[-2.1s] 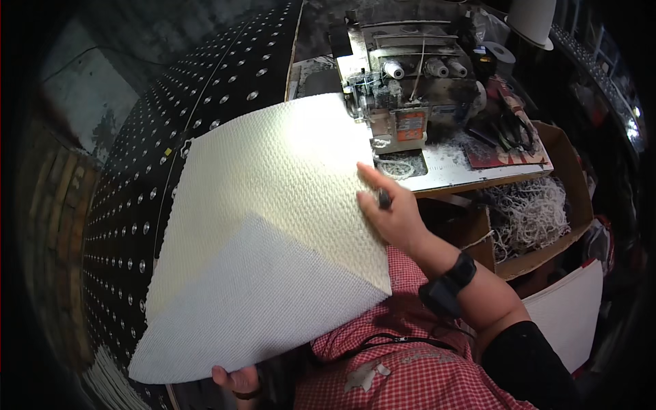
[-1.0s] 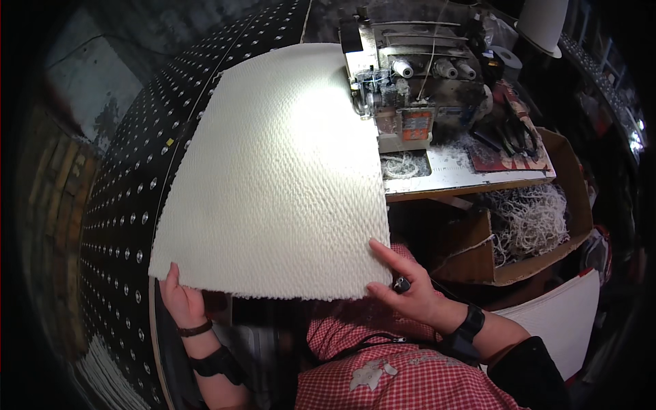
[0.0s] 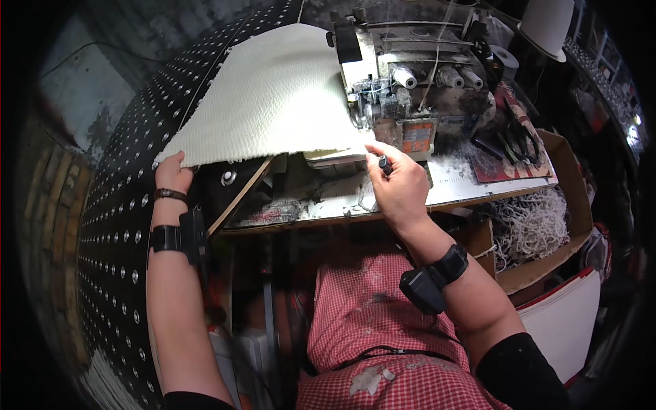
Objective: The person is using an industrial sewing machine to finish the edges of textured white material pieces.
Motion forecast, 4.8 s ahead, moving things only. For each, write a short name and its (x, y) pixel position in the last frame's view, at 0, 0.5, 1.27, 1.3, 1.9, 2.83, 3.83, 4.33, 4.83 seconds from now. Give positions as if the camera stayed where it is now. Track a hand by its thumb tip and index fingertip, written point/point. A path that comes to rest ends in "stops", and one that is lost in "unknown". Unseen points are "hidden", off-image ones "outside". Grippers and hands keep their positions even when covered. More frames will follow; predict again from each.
white textured mat: (277, 102) (229, 190) (253, 233) (253, 230) (254, 170) (221, 152) (262, 261) (259, 223) (267, 221)
dark thread snips: (384, 164) (380, 192) (387, 223) (389, 226) (402, 232) (362, 195) (381, 184) (387, 264) (391, 295)
left hand: (179, 151)/(181, 144) (228, 318)/(206, 279) (164, 324)/(164, 309) (160, 320)/(163, 305) (150, 231)/(158, 220) (152, 257)/(154, 240) (195, 398)/(196, 366) (214, 363)/(204, 324) (169, 347)/(174, 311)
right hand: (373, 159)/(371, 148) (354, 184)/(361, 151) (360, 221)/(360, 191) (360, 224)/(360, 194) (369, 229)/(367, 211) (333, 193)/(330, 171) (357, 181)/(357, 161) (358, 276)/(357, 219) (361, 307)/(360, 252)

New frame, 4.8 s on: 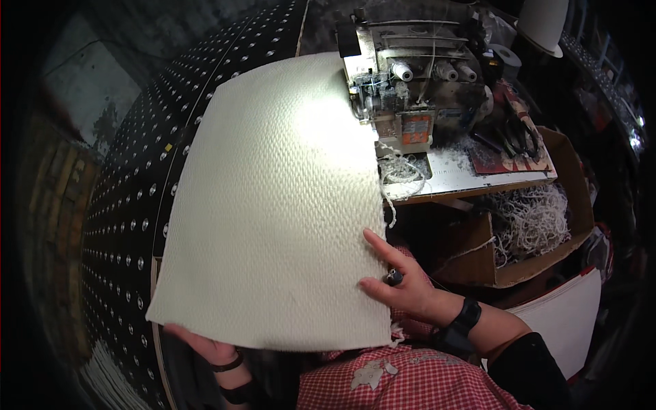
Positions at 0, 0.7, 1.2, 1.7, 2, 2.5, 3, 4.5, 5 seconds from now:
white textured mat: (279, 200) (280, 146) (286, 104) (280, 83) (270, 95) (255, 90) (266, 86) (242, 186) (549, 324)
dark thread snips: (394, 277) (410, 260) (413, 253) (414, 250) (406, 236) (356, 158) (330, 143) (293, 201) (554, 370)
left hand: (173, 322)/(181, 288) (197, 211)/(188, 193) (209, 145)/(208, 140) (205, 129)/(203, 127) (219, 144)/(206, 106) (299, 127)/(305, 119) (302, 132)/(298, 126) (236, 292)/(246, 255) (574, 341)/(605, 281)
right hand: (364, 287)/(366, 233) (383, 251)/(375, 232) (387, 245)/(379, 227) (390, 244)/(383, 232) (383, 232)/(376, 222) (353, 158)/(337, 169) (332, 127)/(323, 152) (307, 208)/(302, 187) (543, 361)/(545, 353)

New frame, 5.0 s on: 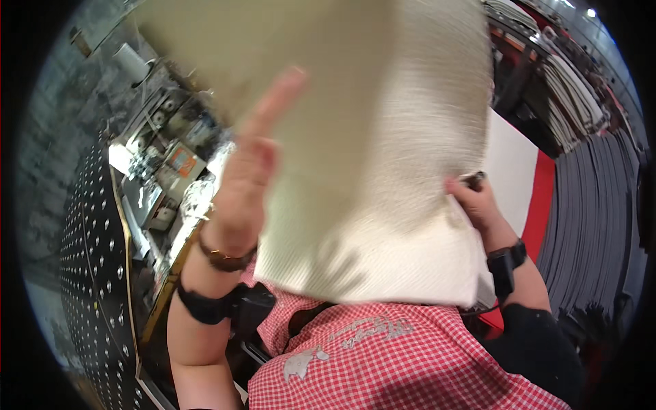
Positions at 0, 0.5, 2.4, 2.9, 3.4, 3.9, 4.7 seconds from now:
white textured mat: (369, 164) (459, 189) hidden hidden (431, 150) stops
white textured mat: hidden hidden hidden (128, 408) (162, 321) (161, 302) (140, 268)
dark thread snips: (473, 181) (526, 210) hidden (156, 328) (187, 220) (187, 204) (211, 225)
left hand: (263, 151)/(278, 89) (366, 217)/(367, 211) unknown
right hand: (444, 189)/(443, 183) (515, 209)/(517, 214) (221, 193)/(214, 188) (163, 349)/(144, 327) (173, 237)/(170, 217) (172, 216)/(169, 197) (197, 241)/(185, 223)

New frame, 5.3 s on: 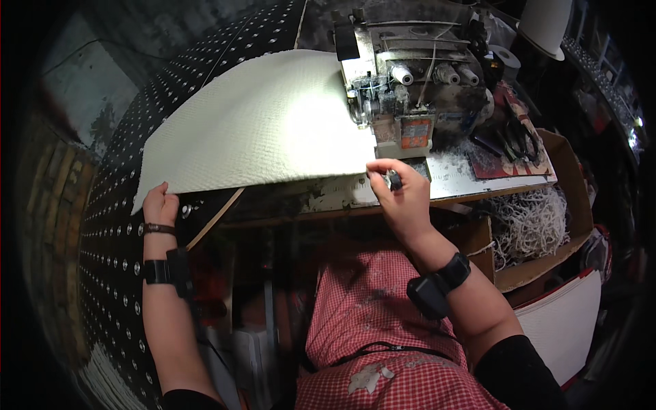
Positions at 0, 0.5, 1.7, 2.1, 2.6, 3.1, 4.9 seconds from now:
white textured mat: (261, 128) (244, 117) (268, 258) (270, 229) (269, 226) (279, 192) (262, 245)
dark thread snips: (393, 180) (383, 182) (386, 192) (387, 246) (386, 292) (396, 289) (386, 197)
left hand: (165, 181)/(164, 181) (159, 184)/(158, 173) (199, 388)/(201, 352) (215, 357)/(206, 322) (159, 353)/(179, 302) (163, 265)/(168, 247) (269, 350)/(269, 327)
right hand: (374, 174)/(374, 166) (368, 180)/(366, 155) (364, 188)/(365, 165) (362, 244)/(369, 200) (360, 302)/(368, 242) (365, 295)/(371, 245) (355, 195)/(358, 167)

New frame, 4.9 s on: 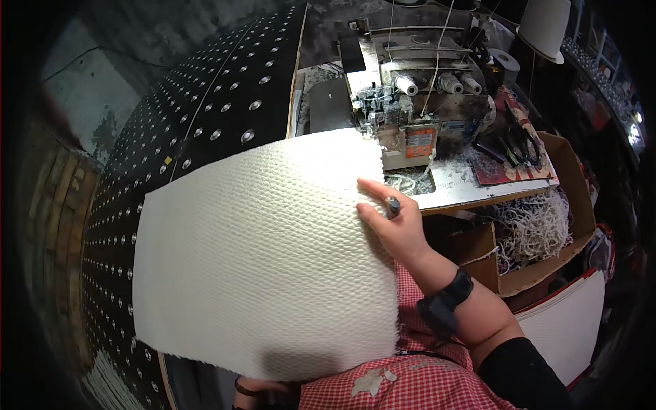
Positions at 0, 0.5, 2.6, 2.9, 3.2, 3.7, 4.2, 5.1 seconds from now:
white textured mat: (269, 256) (266, 234) (258, 222) (261, 247) (276, 261) (277, 220) (279, 220) (287, 152)
dark thread snips: (393, 207) (395, 234) (296, 287) (377, 163) (389, 180) (398, 251) (399, 296) (418, 281)
left hand: (276, 360)/(275, 337) (166, 319)/(171, 304) (184, 338)/(169, 319) (186, 376)/(188, 342) (196, 396)/(198, 363) (213, 353)/(211, 318) (178, 339)/(191, 295) (201, 182)/(203, 172)
right hand: (362, 206)/(364, 177) (367, 236)/(367, 205) (270, 304)/(276, 300) (351, 161)/(360, 139) (369, 180)/(370, 161) (378, 245)/(380, 210) (373, 301)/(376, 251) (393, 268)/(386, 249)

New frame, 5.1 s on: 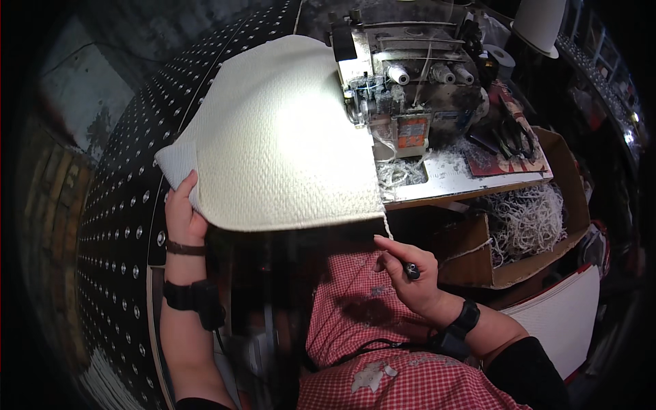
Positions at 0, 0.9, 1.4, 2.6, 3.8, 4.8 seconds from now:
white textured mat: (279, 143) (265, 89) (249, 102) (262, 92) (225, 182) (536, 349)
dark thread snips: (410, 271) (419, 261) (377, 229) (328, 153) (283, 129) (537, 394)
left hand: (193, 174)/(195, 165) (197, 111)/(196, 106) (310, 156)/(327, 138) (302, 136)/(295, 129) (278, 317)/(267, 291) (479, 328)/(491, 313)
right hand: (385, 257)/(378, 238) (396, 253)/(388, 241) (373, 238)/(375, 225) (331, 138)/(320, 160) (272, 142)/(283, 145) (540, 385)/(534, 386)

